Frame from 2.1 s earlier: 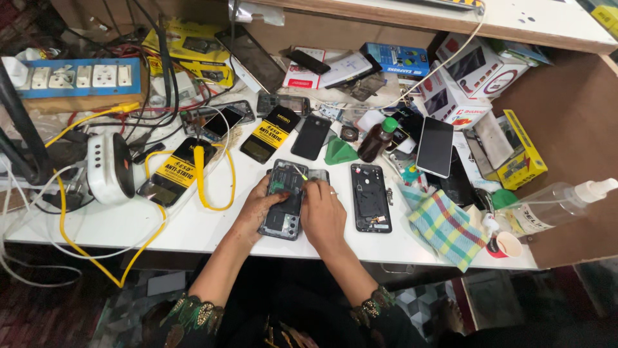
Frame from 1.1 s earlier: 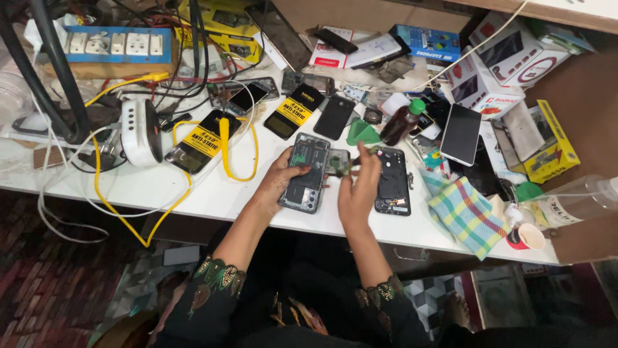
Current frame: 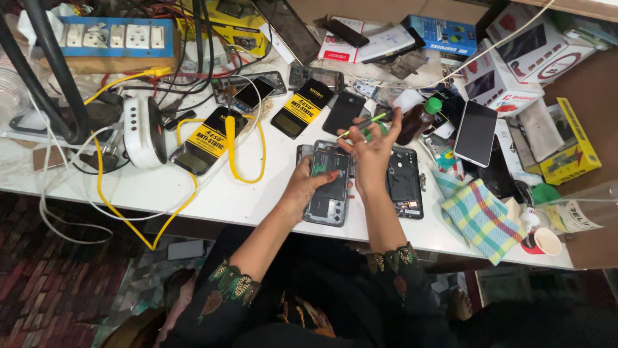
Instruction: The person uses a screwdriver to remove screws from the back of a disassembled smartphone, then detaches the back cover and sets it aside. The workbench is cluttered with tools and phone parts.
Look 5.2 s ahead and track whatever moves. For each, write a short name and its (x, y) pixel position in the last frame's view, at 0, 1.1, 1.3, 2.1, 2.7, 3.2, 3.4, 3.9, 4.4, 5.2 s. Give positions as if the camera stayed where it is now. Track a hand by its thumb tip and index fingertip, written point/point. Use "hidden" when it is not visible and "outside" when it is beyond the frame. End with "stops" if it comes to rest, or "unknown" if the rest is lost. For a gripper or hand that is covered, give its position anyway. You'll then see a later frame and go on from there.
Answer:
green and black precision screwdriver: (364, 125) (369, 126) (370, 129) (370, 135) (368, 135) (372, 135) (367, 135) (364, 139) (357, 148) (357, 156)
right hand: (353, 131)/(400, 107) (347, 132)/(405, 111) (349, 132)/(408, 114) (347, 138)/(406, 126) (347, 141)/(403, 126) (351, 140)/(411, 131) (350, 138)/(406, 123) (352, 130)/(353, 132) (336, 138)/(338, 137) (337, 149)/(332, 149)

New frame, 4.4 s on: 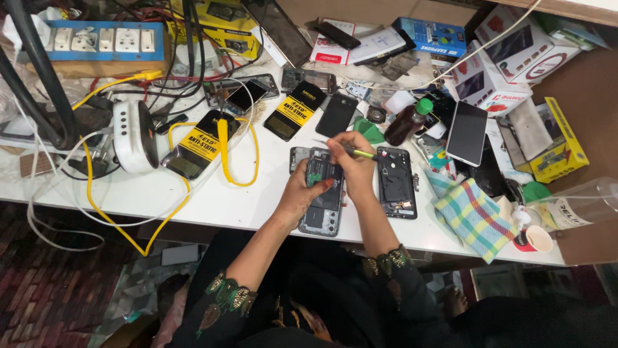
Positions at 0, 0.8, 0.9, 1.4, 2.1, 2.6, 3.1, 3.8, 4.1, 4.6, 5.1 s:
right hand: (330, 140)/(332, 139) (331, 152)/(326, 152) (331, 153)/(326, 153) stops

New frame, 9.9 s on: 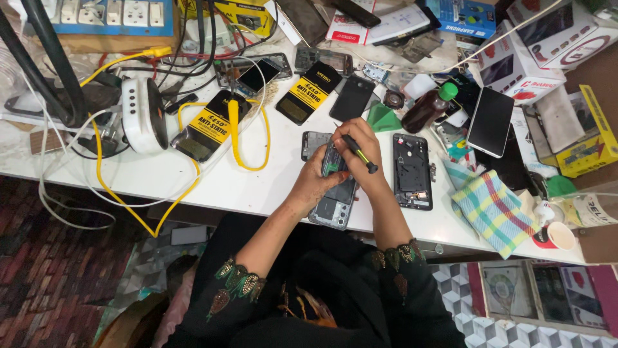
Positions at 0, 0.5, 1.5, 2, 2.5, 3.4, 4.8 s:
green and black precision screwdriver: (355, 149) (377, 143) (378, 140) (390, 120) (391, 115) (378, 118) (372, 126)
right hand: (338, 143)/(338, 140) (361, 123)/(364, 120) (362, 130)/(366, 127) (376, 119)/(392, 109) (377, 119)/(404, 99) (356, 129)/(415, 103) (354, 131)/(396, 112)

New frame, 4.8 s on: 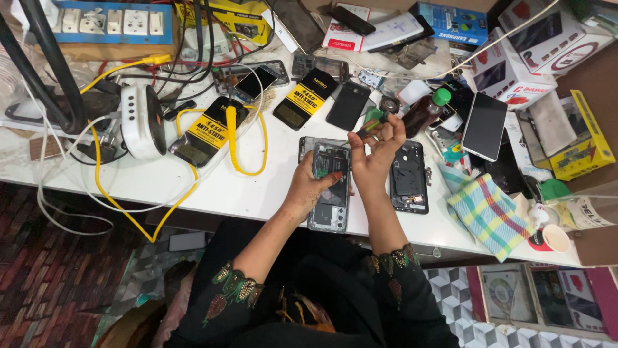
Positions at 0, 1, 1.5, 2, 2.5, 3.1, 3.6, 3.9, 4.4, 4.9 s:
green and black precision screwdriver: (368, 130) (354, 120) (354, 121) stops
right hand: (350, 135)/(391, 116) (347, 130)/(372, 100) (344, 127)/(369, 99) (349, 125)/(372, 104) (350, 124)/(375, 104) (354, 125)/(373, 100) (349, 130)/(373, 104) stops

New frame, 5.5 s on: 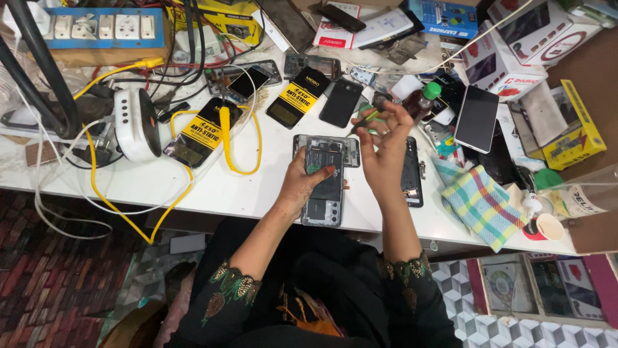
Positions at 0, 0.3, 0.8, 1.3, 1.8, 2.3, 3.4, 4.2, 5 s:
opened grey smartphone with green sticker: (323, 183) (322, 182) (321, 182) (322, 182) (322, 182) (321, 179) (354, 156) (337, 180) (336, 176)
green and black precision screwdriver: (365, 121) (384, 131) (372, 155) (362, 185) (373, 181) (384, 177) (417, 140) (355, 112) (387, 167)
left hand: (334, 168)/(327, 151) (333, 166)/(326, 150) (332, 167)/(326, 150) (332, 168)/(324, 148) (330, 167)/(326, 150) (328, 163)/(322, 146) (272, 137)/(333, 152) (340, 174)/(343, 171) (338, 172)/(340, 170)
right hand: (362, 131)/(387, 104) (378, 138)/(424, 109) (364, 158)/(368, 151) (347, 174)/(347, 171) (340, 194)/(333, 185) (387, 167)/(381, 168) (395, 135)/(409, 135) (338, 136)/(348, 122) (377, 156)/(380, 164)

